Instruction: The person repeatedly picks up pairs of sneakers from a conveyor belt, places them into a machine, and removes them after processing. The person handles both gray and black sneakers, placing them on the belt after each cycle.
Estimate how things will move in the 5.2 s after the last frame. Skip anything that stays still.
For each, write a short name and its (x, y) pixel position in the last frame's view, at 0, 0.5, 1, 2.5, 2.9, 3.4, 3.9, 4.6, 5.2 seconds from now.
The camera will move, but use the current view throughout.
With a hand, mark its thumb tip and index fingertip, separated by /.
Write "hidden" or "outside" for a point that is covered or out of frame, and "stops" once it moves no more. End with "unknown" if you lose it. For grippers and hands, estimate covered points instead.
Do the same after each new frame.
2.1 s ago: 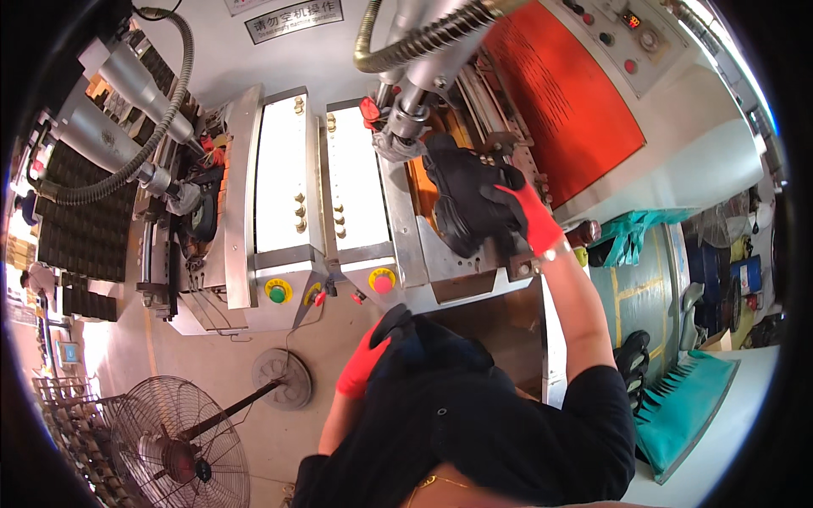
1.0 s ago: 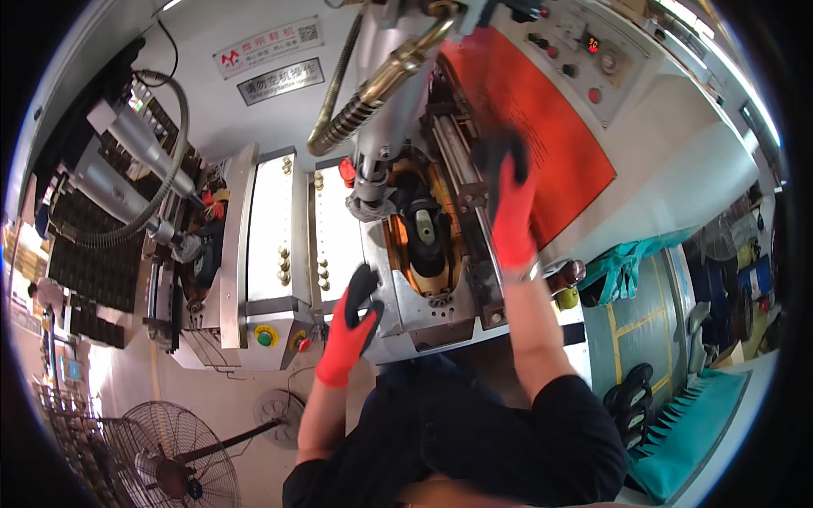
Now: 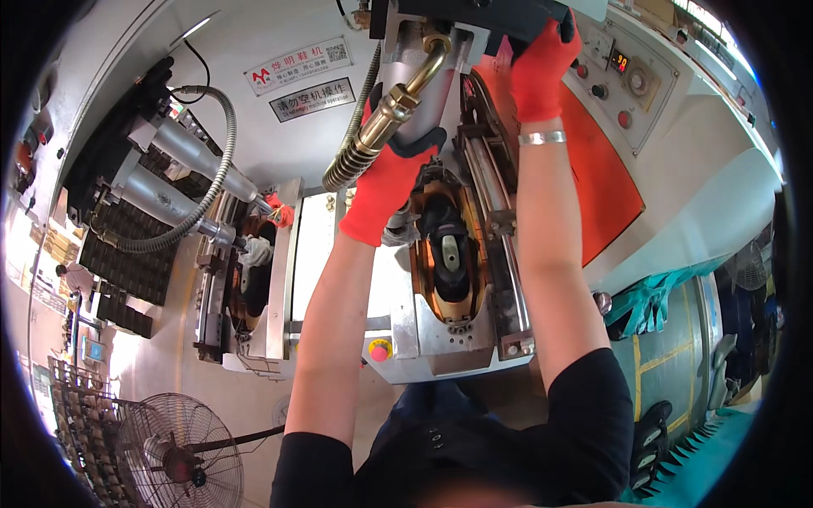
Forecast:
left hand: (434, 138)/(397, 109) (442, 143)/(401, 102) (436, 144)/(393, 101) (430, 133)/(371, 81) (442, 126)/(392, 82) (437, 141)/(380, 93) (437, 149)/(395, 105) (434, 154)/(395, 102) (442, 151)/(404, 104)
right hand: (533, 23)/(549, 5) (558, 10)/outside (616, 64)/(588, 19) (639, 65)/(636, 17) (555, 18)/outside (563, 24)/(550, 1) (590, 46)/(590, 16) (649, 96)/(601, 118) (560, 51)/(550, 21)

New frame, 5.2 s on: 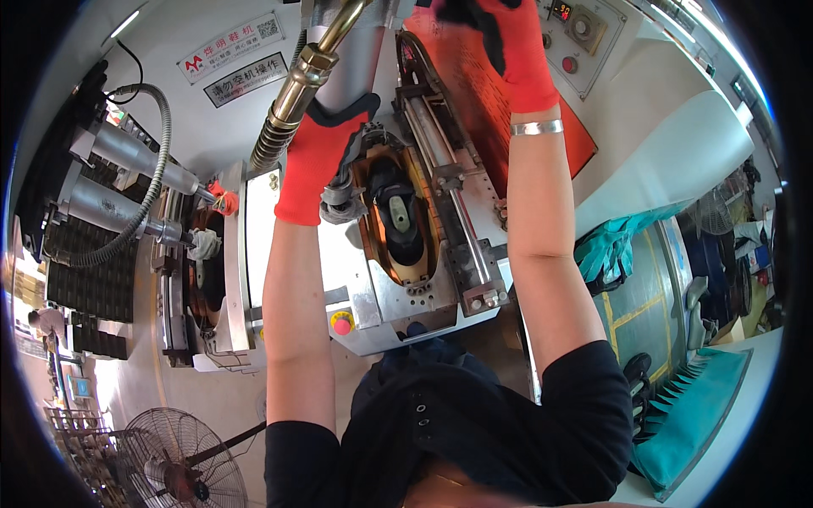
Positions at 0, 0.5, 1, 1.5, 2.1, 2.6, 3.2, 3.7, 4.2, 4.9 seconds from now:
black sneaker: (210, 264) (210, 264) (210, 264) (210, 264) (210, 264) (210, 264) (210, 264) (203, 273) (192, 301) (436, 404)
left hand: (369, 109)/(327, 68) (364, 108)/(326, 74) (363, 113)/(321, 70) (368, 112)/(329, 74) (320, 218)/(317, 207) (328, 226)/(325, 210) (350, 353)/(331, 334) (223, 284)/(196, 263) (181, 285)/(173, 271) (331, 425)/(321, 379)
right hand: outside (483, 48)/(461, 36) outside outside (529, 92)/(499, 59) (454, 261)/(439, 240) (389, 321)/(377, 309) (302, 378)/(301, 359) (332, 390)/(333, 370) (486, 442)/(488, 418)

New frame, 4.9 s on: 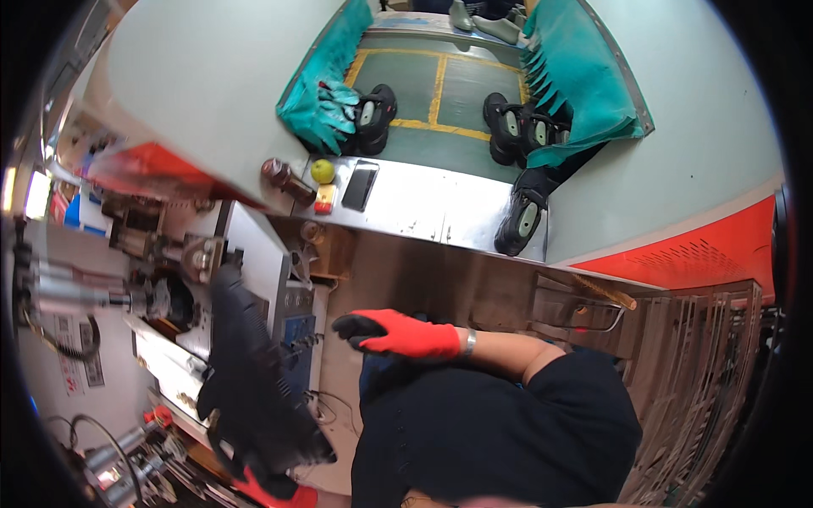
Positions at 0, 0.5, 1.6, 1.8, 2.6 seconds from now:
black sneaker: (258, 381) (429, 135) (469, 97) stops
black sneaker: (375, 119) (375, 119) (396, 122) (428, 145) (446, 154)
left hand: (246, 457)/(220, 437) (417, 157)/(400, 140) (409, 147)/(386, 128) (433, 186)/(419, 161) (355, 140)/(333, 111)
right hand: (357, 350)/(338, 332) (439, 171)/(441, 160) (461, 136)/(485, 123) (429, 159)/(438, 144) (450, 186)/(468, 163)

